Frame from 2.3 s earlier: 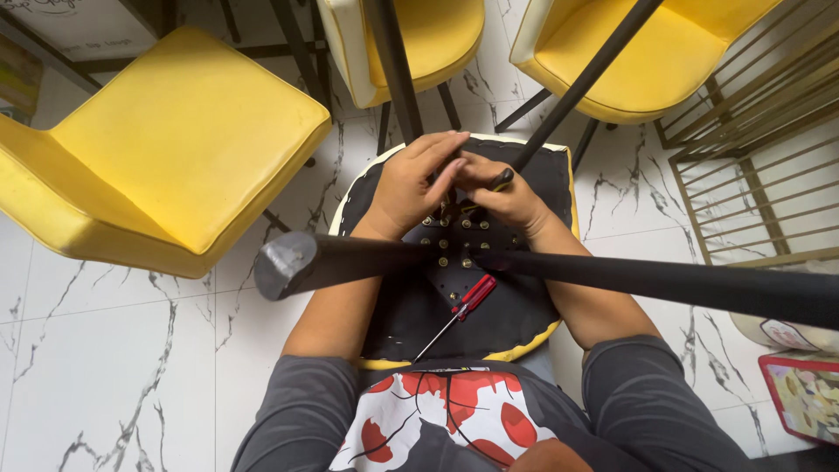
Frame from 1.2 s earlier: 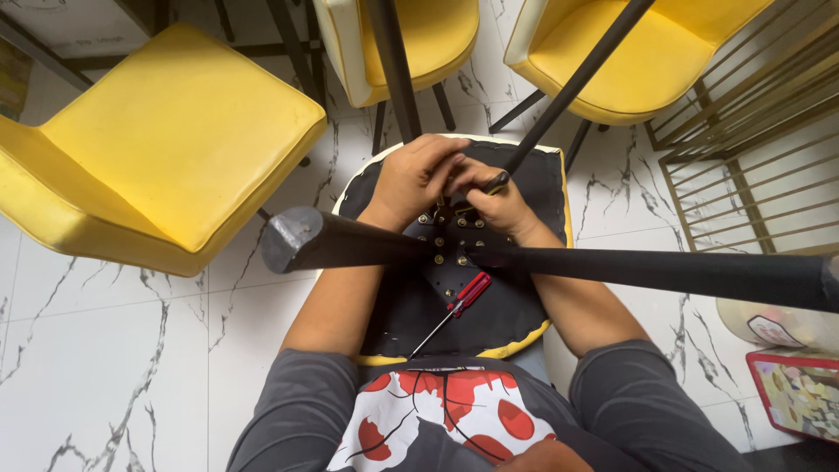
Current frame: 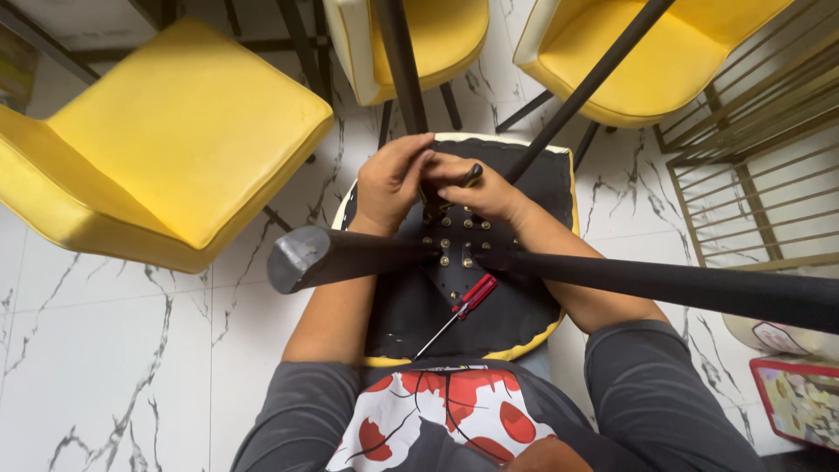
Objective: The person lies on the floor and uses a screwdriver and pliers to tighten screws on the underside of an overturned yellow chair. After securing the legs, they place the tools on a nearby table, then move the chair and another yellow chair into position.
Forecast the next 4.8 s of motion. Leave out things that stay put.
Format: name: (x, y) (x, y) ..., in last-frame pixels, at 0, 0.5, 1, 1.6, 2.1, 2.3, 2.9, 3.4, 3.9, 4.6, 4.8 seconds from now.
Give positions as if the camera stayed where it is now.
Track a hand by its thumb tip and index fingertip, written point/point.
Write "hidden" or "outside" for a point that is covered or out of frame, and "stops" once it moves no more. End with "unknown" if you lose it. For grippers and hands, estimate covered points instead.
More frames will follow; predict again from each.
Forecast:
black and yellow pliers: (455, 186) (470, 191) (521, 198) (531, 205) (509, 194) (520, 203) (633, 306) (488, 290) (427, 282) (384, 288) (388, 299)
red-handled screwdriver: (461, 311) (461, 311) (461, 311) (461, 311) (461, 311) (461, 311) (461, 311) (461, 311) (461, 311) (473, 290) (425, 263)
left hand: (425, 154)/(427, 137) (451, 147)/(460, 132) (494, 166)/(508, 140) (514, 168)/(531, 149) (486, 163)/(497, 140) (495, 173)/(510, 149) (392, 257)/(396, 245) (444, 340)/(466, 289) (427, 314)/(422, 278) (405, 318)/(408, 279) (418, 331)/(420, 287)
right hand: (446, 197)/(422, 179) (450, 191)/(436, 175) (507, 204)/(492, 185) (523, 211)/(502, 186) (508, 193)/(480, 181) (512, 207)/(491, 188) (658, 303)/(654, 298) (473, 306)/(466, 294) (481, 306)/(463, 283) (474, 306)/(464, 285) (431, 294)/(422, 270)

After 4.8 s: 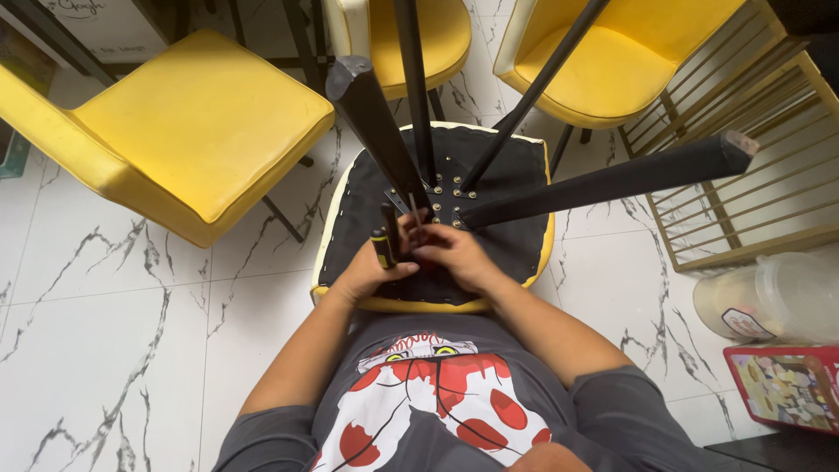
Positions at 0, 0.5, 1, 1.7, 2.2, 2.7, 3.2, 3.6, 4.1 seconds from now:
yellow chair with curved cream back: (439, 216) (434, 219) (426, 236) (484, 224) (561, 162) (612, 184) (671, 225) (725, 283) (726, 308)
black and yellow pliers: (387, 244) (288, 207) (312, 229) (327, 201) (448, 23) (716, 85) (778, 188) (587, 175) (525, 151)
red-handled screwdriver: (418, 226) (315, 256) (303, 290) (377, 195) (446, 107) (603, 130) (768, 153) (622, 179) (488, 202)
left hand: (413, 270)/(415, 236) (321, 230)/(305, 219) (323, 250)/(311, 237) (327, 216)/(332, 212) (463, 78)/(458, 26) (679, 110)/(701, 62) (727, 212)/(779, 163) (567, 203)/(586, 162) (522, 178)/(525, 137)
right hand: (424, 252)/(416, 232) (427, 217)/(438, 185) (448, 183)/(456, 193) (560, 184)/(557, 195) (608, 160)/(594, 168) (607, 213)/(595, 214) (626, 253)/(614, 249) (616, 282)/(605, 275) (572, 316)/(558, 309)

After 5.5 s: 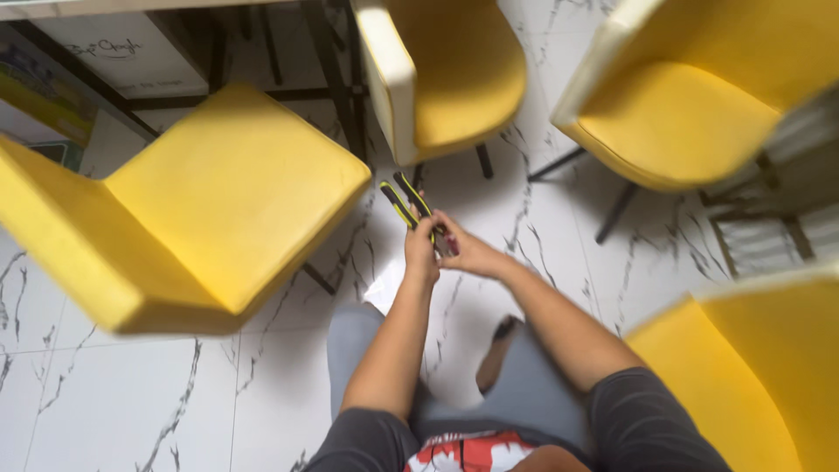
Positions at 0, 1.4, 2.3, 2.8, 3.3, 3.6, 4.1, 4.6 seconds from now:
square yellow chair: (197, 216) (197, 216) (185, 195) (163, 184) (168, 198) (134, 179) (144, 101) (136, 51)
black and yellow pliers: (413, 210) outside outside outside stops
red-handled screwdriver: (448, 240) hidden hidden outside stops
left hand: (434, 221)/(421, 196) (131, 36)/(63, 17) (51, 199)/(4, 197) (21, 157)/outside outside outside (54, 136)/(28, 141) (68, 76)/(64, 84)
right hand: (440, 262)/(431, 215) (313, 3)/outside outside (271, 61)/(281, 24) (188, 286)/(178, 310) (245, 225)/(243, 240) (297, 75)/(291, 87) (269, 54)/(282, 70)

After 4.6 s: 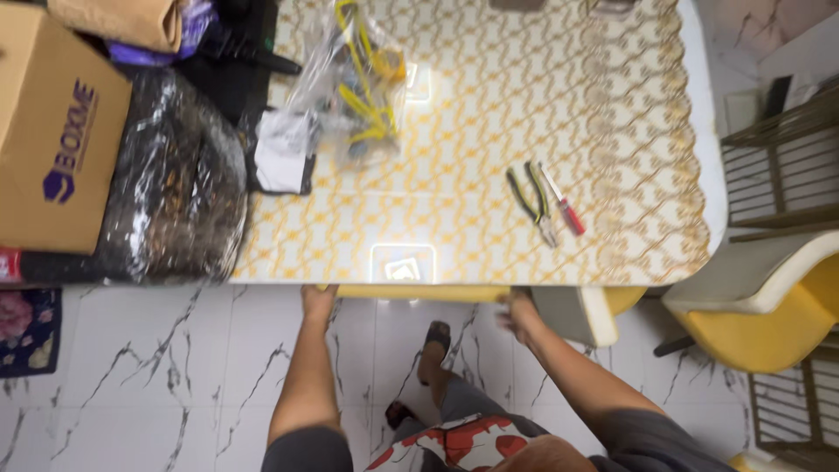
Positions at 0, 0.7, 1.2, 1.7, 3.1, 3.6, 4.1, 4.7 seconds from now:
square yellow chair: (419, 292) (401, 262) stops
black and yellow pliers: (534, 205) (470, 219) (478, 207) (433, 160) hidden hidden hidden hidden
red-handled screwdriver: (565, 205) (565, 205) (565, 205) (565, 205) (558, 202) (442, 209) (367, 202) hidden
clear plastic bag of tools: (351, 89) (351, 89) (356, 83) (386, 86) (406, 146) (401, 141) (404, 166) (397, 169)
left hand: (340, 277)/(323, 270) (318, 164)/(309, 123) (356, 163)/(352, 148) (384, 150)/(388, 141) (424, 178)/(426, 186) (423, 137)/(416, 162) (400, 216)/(373, 201) (408, 190)/(377, 194)
right hand: (503, 288)/(501, 287) (491, 219)/(477, 203) (460, 217)/(479, 188) (443, 148)/(427, 128) (559, 222)/(567, 210) (450, 227)/(447, 212) (475, 206)/(463, 205) (428, 189)/(434, 172)

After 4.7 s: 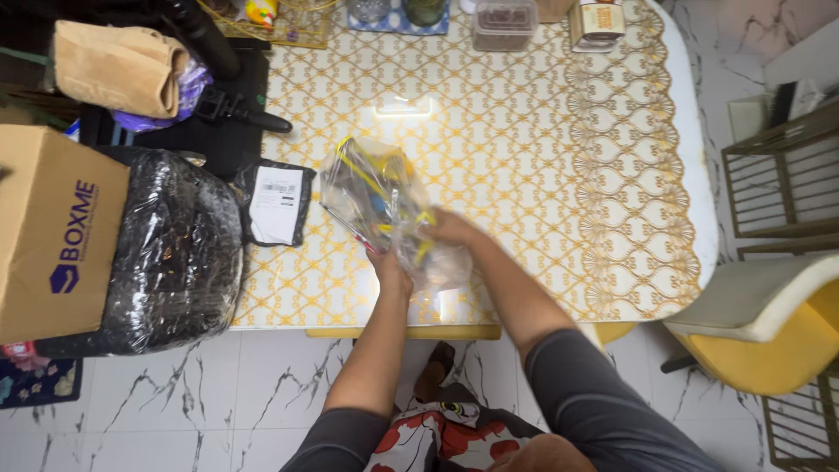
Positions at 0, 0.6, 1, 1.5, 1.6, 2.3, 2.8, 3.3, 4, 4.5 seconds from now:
clear plastic bag of tools: (387, 210) (392, 236) (426, 300) (553, 402) (618, 460) outside outside outside outside outside
left hand: (395, 234)/(368, 236) (418, 281)/(426, 277) (410, 341)/(429, 335) (492, 407)/(494, 405) (537, 445)/(544, 437) outside outside outside outside outside
right hand: (416, 232)/(423, 212) (409, 300)/(421, 284) (454, 278)/(434, 270) (567, 390)/(543, 359) (608, 440)/(584, 405) unknown

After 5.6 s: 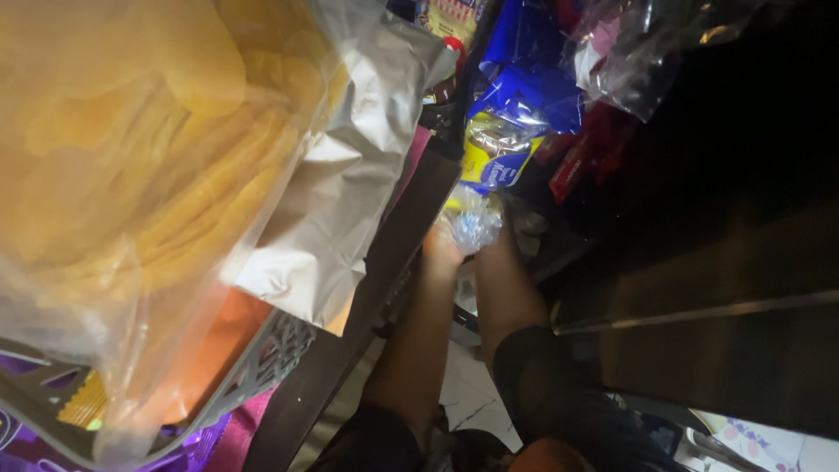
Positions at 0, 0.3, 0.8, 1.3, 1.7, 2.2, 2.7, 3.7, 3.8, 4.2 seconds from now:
clear plastic bag of tools: (469, 216) (456, 208) (452, 210) (446, 211) (446, 211) hidden hidden hidden hidden hidden
left hand: (448, 206)/(436, 196) (446, 213)/(430, 202) (444, 205)/(425, 192) (472, 261)/(439, 239) (527, 443)/(529, 406) outside/(547, 471) outside/(575, 467) outside outside outside
right hand: (469, 143)/(460, 139) (474, 119)/(472, 116) (453, 177)/(460, 180) (470, 252)/(479, 235) outside outside outside outside outside outside

